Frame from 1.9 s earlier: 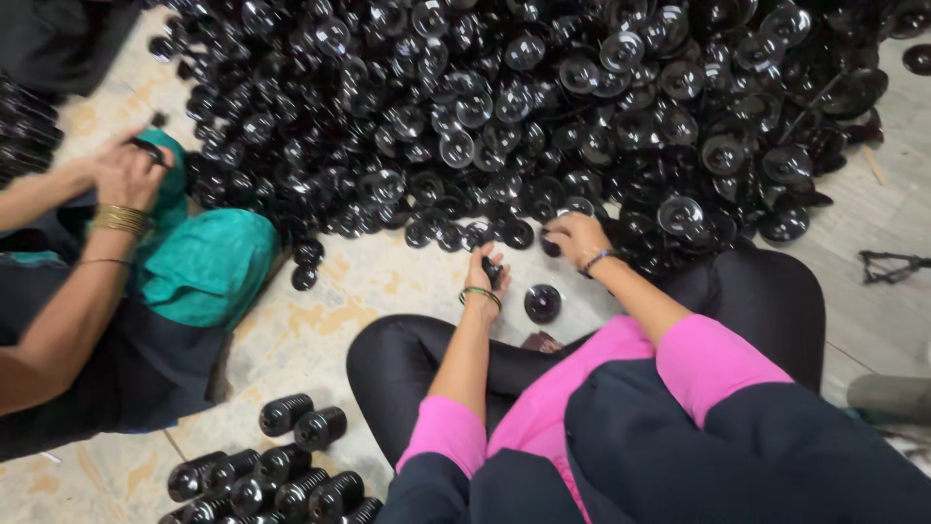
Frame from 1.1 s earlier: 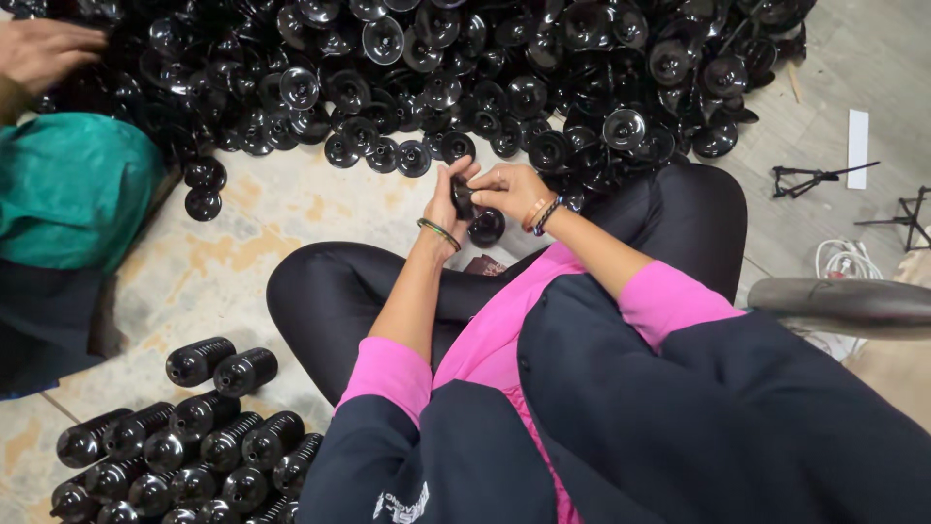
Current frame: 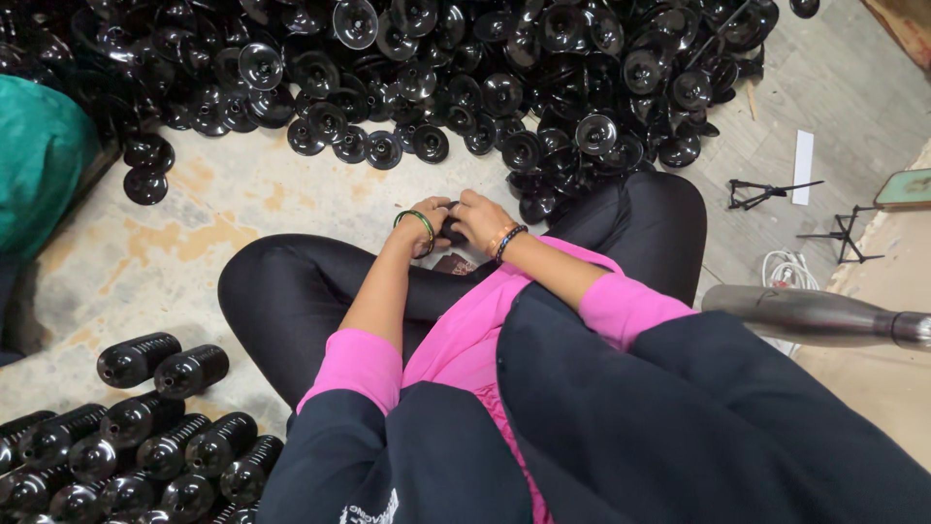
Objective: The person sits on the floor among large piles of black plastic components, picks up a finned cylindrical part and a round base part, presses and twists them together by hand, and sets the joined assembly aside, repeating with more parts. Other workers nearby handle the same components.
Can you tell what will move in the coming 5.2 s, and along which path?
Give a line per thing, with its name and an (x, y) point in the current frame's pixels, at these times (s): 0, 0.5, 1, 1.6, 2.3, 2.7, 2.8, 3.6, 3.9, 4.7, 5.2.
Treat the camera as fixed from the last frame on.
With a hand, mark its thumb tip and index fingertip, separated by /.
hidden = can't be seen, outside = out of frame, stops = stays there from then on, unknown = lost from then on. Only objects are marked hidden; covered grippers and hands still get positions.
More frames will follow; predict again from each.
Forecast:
stack of black plastic discs: (455, 230) (463, 225) (463, 225) (463, 225) (463, 225) (462, 233) (464, 232) (458, 205) (462, 198) (461, 190) (465, 188)
small bunch of black discs: hidden hidden (407, 177) (421, 195) (466, 205) hidden hidden hidden hidden hidden hidden
left hand: (449, 209)/(455, 200) (459, 198)/(453, 184) (400, 143)/(404, 155) (413, 154)/(434, 165) (425, 196)/(413, 178) (438, 232)/(441, 226) (441, 233)/(443, 233) (445, 234)/(412, 185) (450, 231)/(422, 180) (452, 227)/(421, 174) (457, 225)/(425, 172)
right hand: (456, 229)/(453, 218) (517, 147)/(520, 113) (455, 139)/(457, 128) (445, 201)/(444, 190) (482, 206)/(475, 201) (474, 232)/(464, 228) (475, 231)/(464, 224) (488, 195)/(487, 177) (491, 193)/(493, 174) (474, 200)/(493, 164) (468, 204)/(495, 159)

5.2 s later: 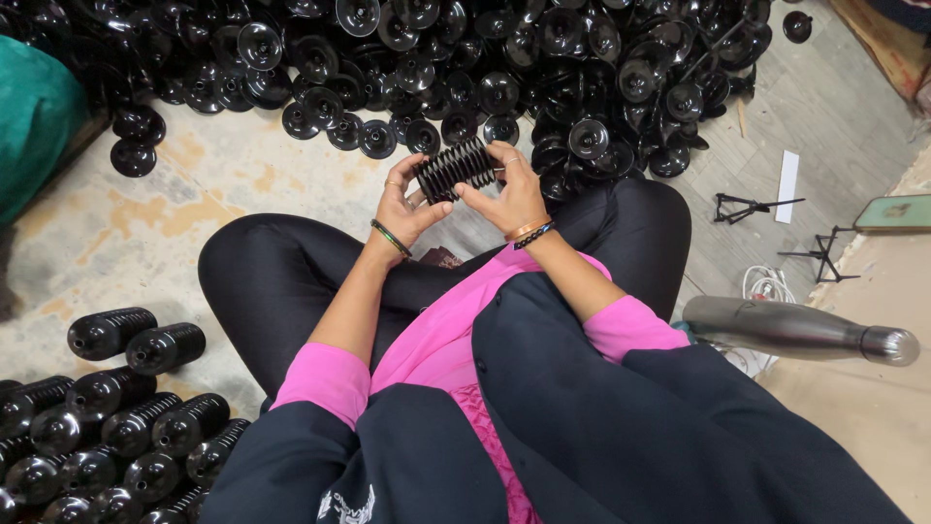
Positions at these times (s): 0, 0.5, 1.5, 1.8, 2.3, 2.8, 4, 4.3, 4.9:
stack of black plastic discs: (457, 170) (454, 170) (425, 217) (435, 235) (433, 238) (429, 236) (205, 280) (151, 323) hidden
left hand: (449, 209)/(421, 155) (450, 210)/(420, 159) (431, 251)/(416, 193) (449, 269)/(434, 207) (439, 267)/(428, 217) (443, 269)/(423, 215) (215, 271)/(164, 276) (175, 300)/(119, 338) (142, 329)/(141, 354)
right hand: (461, 189)/(490, 146) (451, 196)/(489, 145) (452, 236)/(442, 188) (444, 252)/(437, 206) (443, 258)/(434, 216) (438, 250)/(429, 213) (462, 221)/(457, 179) (462, 233)/(455, 190) (459, 232)/(456, 182)

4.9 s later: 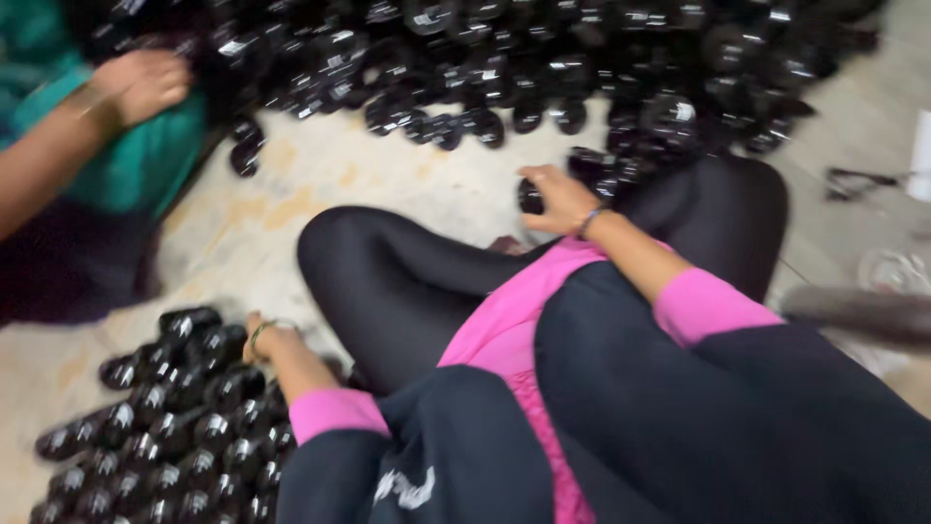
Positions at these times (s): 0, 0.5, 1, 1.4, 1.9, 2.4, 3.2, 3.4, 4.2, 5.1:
stack of black plastic discs: (531, 195) (507, 211) (511, 213) (511, 213) (511, 213) (498, 214) (506, 205) (510, 198) stops
left hand: (256, 310)/(256, 332) (448, 154)/(421, 137) (481, 170)/(477, 166) (488, 157)/(506, 155) (489, 162)/(505, 181) (485, 185)/(488, 199) (495, 191)/(496, 201) (484, 171)/(485, 175) (467, 144)/(489, 151) (476, 146)/(501, 139)
right hand: (528, 219)/(525, 170) (506, 225)/(505, 189) (573, 159)/(574, 144) (511, 174)/(516, 160) (517, 194)/(515, 190) (506, 220)/(500, 214) (517, 209)/(505, 200) (523, 198)/(519, 178) (613, 134)/(614, 112) (509, 181)/(503, 170)

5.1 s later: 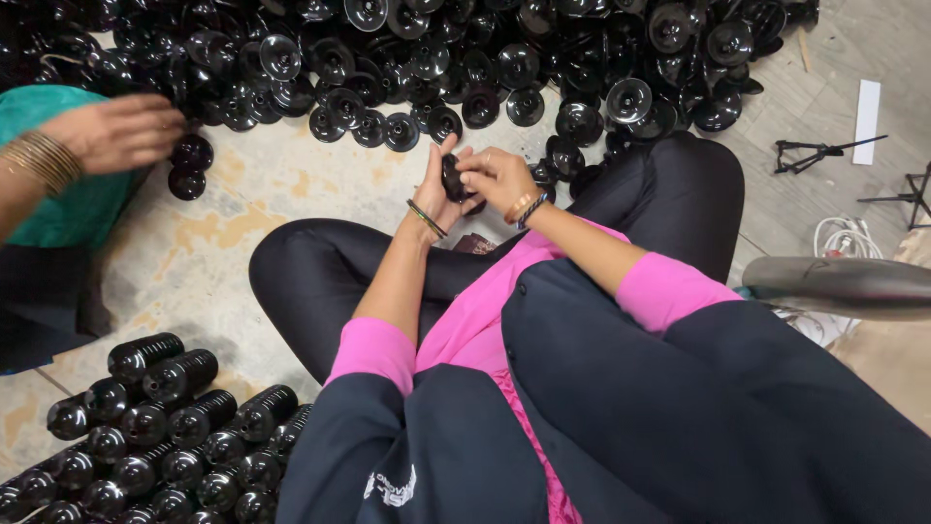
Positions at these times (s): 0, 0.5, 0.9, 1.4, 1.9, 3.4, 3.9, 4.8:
stack of black plastic discs: (473, 204) (463, 197) (463, 202) (467, 198) (467, 198) (465, 201) (465, 195) (471, 175)
small bunch of black discs: hidden hidden hidden (538, 138) (430, 175) (465, 184) hidden hidden
left hand: (429, 147)/(455, 137) (406, 144)/(431, 149) (460, 200)/(459, 189) (436, 155)/(430, 148) (403, 140)/(438, 146) (458, 167)/(465, 169) (459, 180)/(458, 166) (464, 157)/(459, 143)
right hand: (467, 180)/(460, 170) (469, 198)/(463, 192) (463, 200)/(457, 189) (522, 156)/(530, 129) (543, 192)/(533, 174) (472, 201)/(466, 196) (473, 190)/(472, 188) (477, 165)/(475, 163)

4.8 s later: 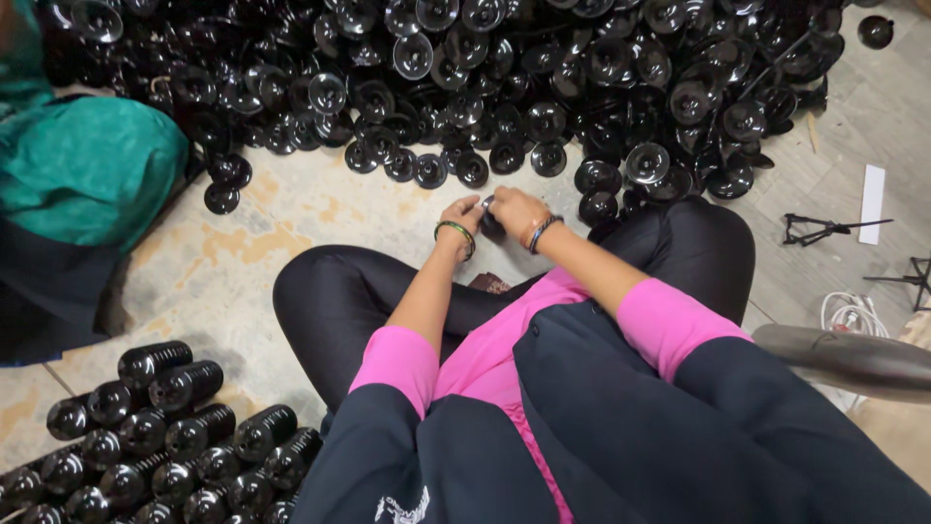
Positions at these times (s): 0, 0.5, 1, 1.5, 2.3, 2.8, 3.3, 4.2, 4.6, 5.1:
stack of black plastic discs: (492, 218) (494, 208) (494, 208) (493, 208) (492, 207) (496, 207) (496, 207) (496, 207) (491, 208) (504, 189)
small bunch of black discs: hidden hidden (428, 185) (452, 185) hidden hidden hidden hidden hidden hidden
small bunch of black discs: hidden hidden hidden hidden hidden hidden (437, 173) (480, 183) hidden hidden
left hand: (487, 201)/(483, 188) (449, 187)/(445, 182) (400, 154)/(425, 160) (423, 161)/(458, 162) (476, 174)/(479, 173) (464, 182)/(460, 176) (428, 152)/(420, 148) (449, 158)/(466, 148) (444, 164)/(461, 181) (475, 181)/(484, 190)
right hand: (499, 210)/(497, 208) (466, 163)/(476, 142) (470, 153)/(475, 142) (460, 198)/(472, 186) (502, 203)/(499, 201) (489, 156)/(502, 133) (499, 144)/(501, 137) (496, 180)/(491, 171) (498, 206)/(491, 202) (535, 171)/(532, 165)

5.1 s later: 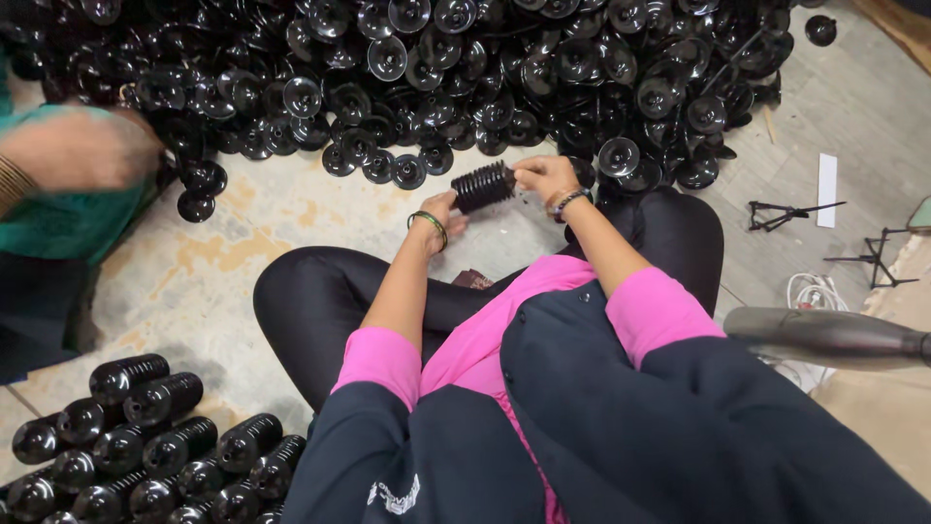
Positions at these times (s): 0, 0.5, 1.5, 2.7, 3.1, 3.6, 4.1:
stack of black plastic discs: (483, 186) (484, 153) (490, 151) (485, 148) (480, 176) (488, 185) (488, 194)
left hand: (454, 180)/(463, 188) (455, 179)/(448, 166) (465, 183)/(442, 142) (461, 175)/(438, 143) (466, 203)/(456, 156) (498, 219)/(474, 160) (489, 222)/(482, 173)
right hand: (512, 168)/(509, 162) (516, 151)/(522, 137) (503, 155)/(524, 129) (485, 177)/(519, 124) (514, 169)/(508, 147) (488, 200)/(494, 154) (487, 212)/(489, 171)

